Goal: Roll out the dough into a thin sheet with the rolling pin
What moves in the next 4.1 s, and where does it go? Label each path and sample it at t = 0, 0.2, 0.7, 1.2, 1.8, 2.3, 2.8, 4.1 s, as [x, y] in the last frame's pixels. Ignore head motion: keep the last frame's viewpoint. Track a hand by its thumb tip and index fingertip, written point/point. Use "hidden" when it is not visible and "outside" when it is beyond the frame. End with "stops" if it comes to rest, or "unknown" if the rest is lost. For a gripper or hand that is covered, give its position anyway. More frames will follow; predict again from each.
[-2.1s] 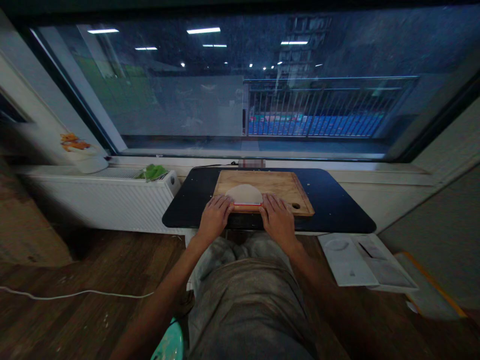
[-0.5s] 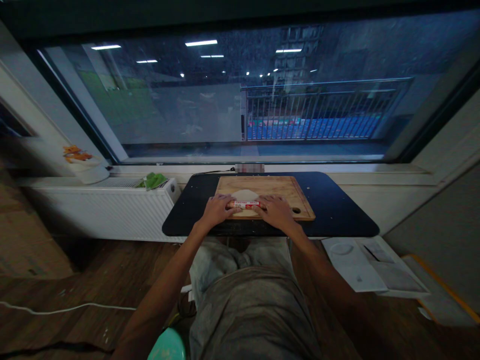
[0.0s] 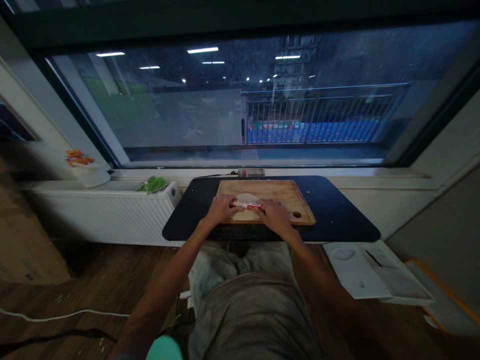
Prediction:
left hand: [240, 207]/[236, 203] [245, 205]/[240, 200] [236, 208]/[234, 204] [238, 207]/[234, 204] [231, 202]/[232, 197] [230, 205]/[232, 200] [232, 196]/[232, 190] [235, 199]/[236, 193]
right hand: [254, 207]/[257, 202] [258, 204]/[260, 200] [258, 207]/[256, 204] [262, 196]/[261, 198] [266, 201]/[263, 194] [264, 202]/[266, 203] [263, 195]/[263, 192] [265, 203]/[267, 195]

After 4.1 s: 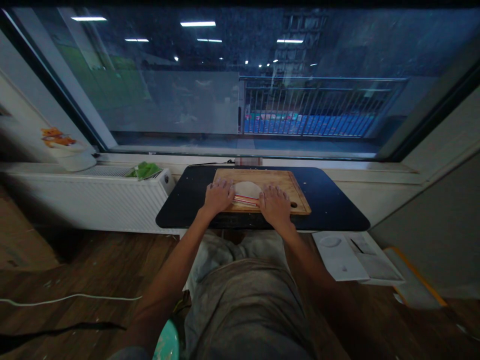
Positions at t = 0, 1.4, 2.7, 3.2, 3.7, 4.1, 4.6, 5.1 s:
sausage-like rolling pin with red and white label: [246, 200] [246, 202] [246, 191] [243, 186] [244, 188] [244, 197] [244, 200] [244, 195]
left hand: [231, 188]/[232, 182] [232, 200]/[232, 195] [231, 178]/[230, 179] [229, 168]/[228, 170] [231, 175]/[228, 176] [230, 186]/[229, 186] [230, 197]/[230, 189] [233, 188]/[233, 184]
right hand: [262, 193]/[263, 185] [264, 196]/[262, 191] [256, 176]/[258, 179] [259, 166]/[260, 168] [254, 175]/[257, 174] [254, 187]/[257, 179] [256, 197]/[258, 189] [254, 183]/[257, 181]

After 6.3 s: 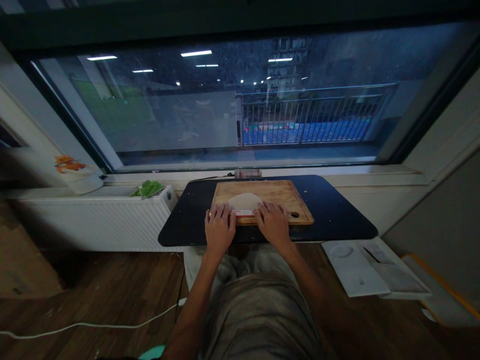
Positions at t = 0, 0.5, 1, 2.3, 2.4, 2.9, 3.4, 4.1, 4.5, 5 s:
right hand: [256, 209]/[257, 205] [259, 214]/[257, 204] [259, 211]/[256, 204] [259, 203]/[256, 199] [259, 206]/[256, 200] [260, 210]/[257, 201] [260, 210]/[258, 202] [257, 199]/[253, 196] [269, 198]/[265, 193] unknown

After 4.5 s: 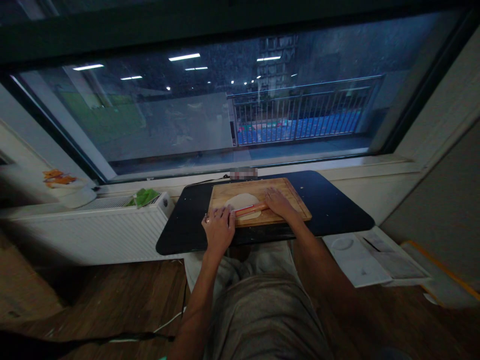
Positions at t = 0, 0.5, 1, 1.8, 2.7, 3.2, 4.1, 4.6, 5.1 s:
sausage-like rolling pin with red and white label: [245, 210] [242, 207] [244, 209] [244, 208] [253, 189] [254, 187] [267, 177] stops
flat round of pale dough: [243, 206] [243, 206] [243, 207] [244, 206] [245, 205] [243, 204] [250, 208] [255, 211] [251, 203]
left hand: [232, 212]/[231, 207] [232, 215]/[228, 206] [230, 213]/[231, 207] [231, 206]/[233, 201] [244, 215]/[241, 203] [243, 203]/[232, 192] [244, 184]/[246, 183] [249, 222]/[257, 215] [238, 209]/[247, 203]

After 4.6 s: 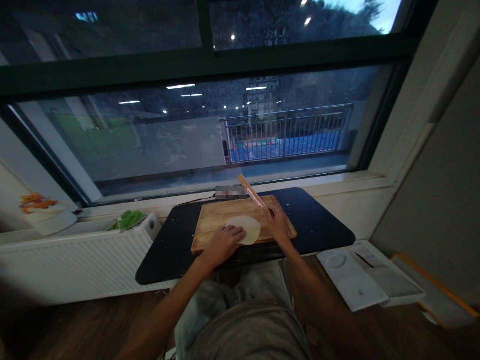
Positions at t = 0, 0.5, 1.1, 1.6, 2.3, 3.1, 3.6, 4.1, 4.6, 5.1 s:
sausage-like rolling pin with red and white label: [256, 197] [254, 198] [247, 204] [238, 216] [239, 222] [238, 235] [239, 230] [240, 234] [240, 220] [241, 219]
left hand: [237, 242]/[245, 234] [226, 229]/[235, 222] [225, 230]/[230, 229] [218, 211]/[222, 213] [224, 222]/[226, 221] [220, 238]/[223, 227] [222, 230]/[224, 223] [221, 236]/[224, 227] [223, 217]/[226, 214] [224, 217]/[226, 218]
right hand: [264, 206]/[262, 208] [264, 206]/[261, 209] [259, 211]/[257, 212] [250, 218]/[248, 217] [254, 215]/[251, 213] [258, 232]/[259, 218] [258, 225]/[258, 217] [260, 229]/[259, 218] [254, 208]/[256, 206] [253, 208]/[253, 203]

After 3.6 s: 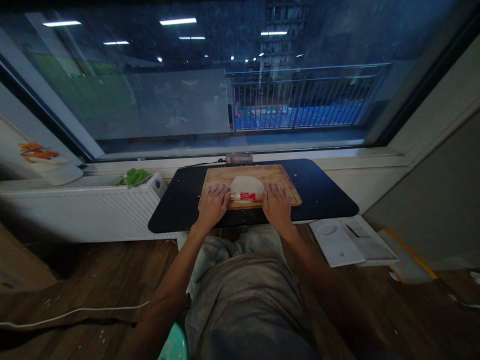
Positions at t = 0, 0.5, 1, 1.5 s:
sausage-like rolling pin with red and white label: [245, 196] [246, 199] [245, 187] [247, 186]
left hand: [228, 194]/[230, 188] [227, 199]/[230, 192] [230, 182]/[232, 180] [230, 183]/[232, 184]
right hand: [265, 193]/[265, 185] [266, 196]/[265, 186] [262, 176]/[263, 175] [260, 176]/[260, 172]

